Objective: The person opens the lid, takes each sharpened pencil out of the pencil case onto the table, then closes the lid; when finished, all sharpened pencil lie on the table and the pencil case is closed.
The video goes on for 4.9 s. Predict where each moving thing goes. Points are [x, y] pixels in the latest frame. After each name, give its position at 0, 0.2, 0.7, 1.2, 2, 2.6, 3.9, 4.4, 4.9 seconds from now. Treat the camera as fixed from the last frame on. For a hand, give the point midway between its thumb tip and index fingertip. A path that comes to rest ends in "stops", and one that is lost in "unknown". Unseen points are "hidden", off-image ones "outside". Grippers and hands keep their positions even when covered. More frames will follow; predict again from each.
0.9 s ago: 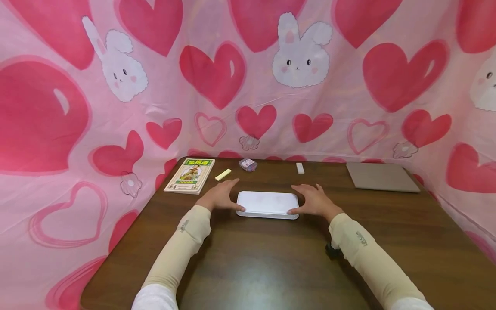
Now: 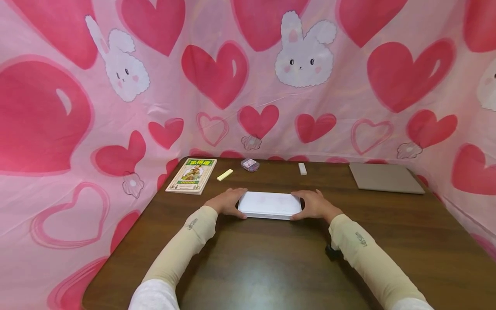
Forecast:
white pencil case (hinged lid): [270, 204] [270, 204] [269, 204] [269, 204] [269, 202] [269, 200] [269, 188] [270, 184] [270, 183]
right hand: [291, 208] [291, 208] [291, 208] [291, 208] [292, 207] [291, 210] [291, 183] [291, 177] [290, 174]

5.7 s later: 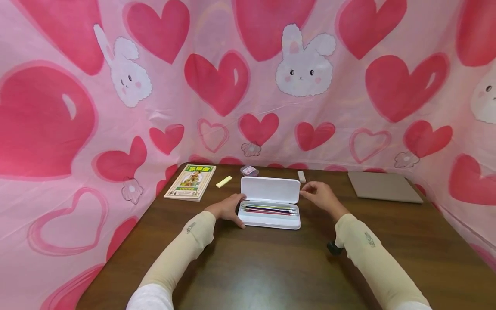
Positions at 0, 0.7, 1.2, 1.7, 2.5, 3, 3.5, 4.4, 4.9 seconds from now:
dark blue pencil: hidden [270, 209] [270, 208] [276, 205] [319, 202] [330, 207] [332, 212] [336, 218] [336, 218]
right hand: [302, 194] [293, 216] [293, 215] [302, 210] [346, 208] [358, 213] [358, 216] [345, 209] [304, 209]

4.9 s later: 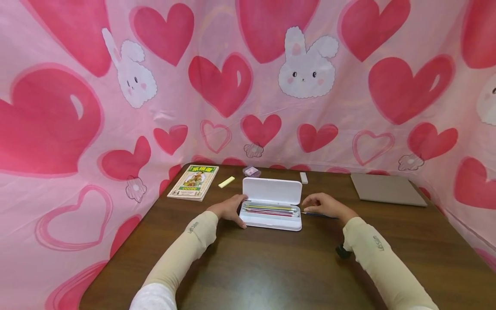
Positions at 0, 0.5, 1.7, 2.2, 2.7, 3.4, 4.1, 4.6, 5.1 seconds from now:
yellow pencil: [270, 208] [270, 208] [271, 208] [277, 203] [305, 202] [327, 209] [329, 219] stops
right hand: [306, 210] [294, 213] [296, 214] [305, 210] [331, 209] [357, 217] [360, 226] stops

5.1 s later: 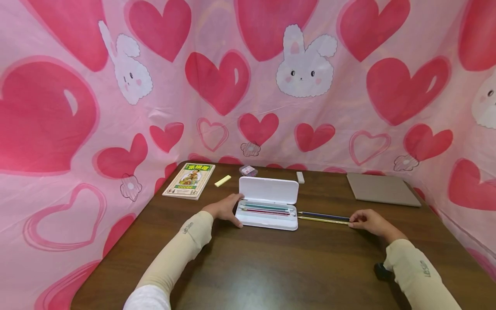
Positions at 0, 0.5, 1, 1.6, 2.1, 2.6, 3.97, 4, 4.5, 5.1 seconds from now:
red striped pencil: hidden [266, 211] [266, 211] [266, 211] [266, 211] [267, 211] [270, 206] [271, 206] [289, 205] [315, 212]
right hand: [352, 227] [344, 215] [320, 210] [298, 212] [293, 216] [292, 216] [296, 211] [297, 211] [314, 211] [341, 220]

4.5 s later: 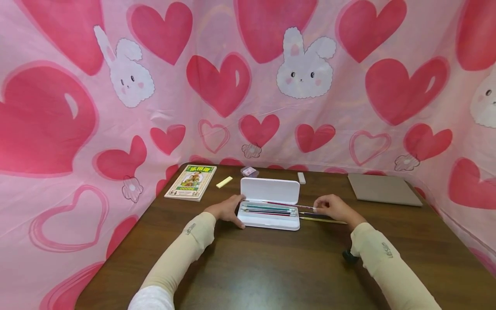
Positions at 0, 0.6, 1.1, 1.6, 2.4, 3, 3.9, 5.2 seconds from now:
red striped pencil: [290, 205] [317, 213] [329, 218] [328, 223] [328, 224] [327, 223] [323, 220] [323, 220]
right hand: [316, 212] [343, 220] [358, 227] [357, 230] [358, 231] [357, 230] [324, 212] [293, 216]

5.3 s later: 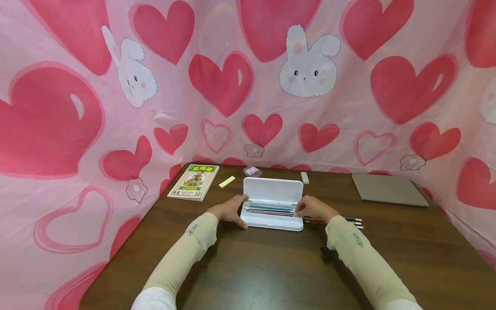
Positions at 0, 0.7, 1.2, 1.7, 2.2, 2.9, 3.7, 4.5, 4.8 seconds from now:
dark blue striped pencil: [272, 211] [274, 209] [281, 207] [297, 208] [316, 212] [333, 222] [334, 228] [334, 226] [330, 225]
right hand: [297, 217] [298, 214] [307, 212] [323, 214] [342, 219] [363, 228] [366, 234] [361, 228] [336, 214]

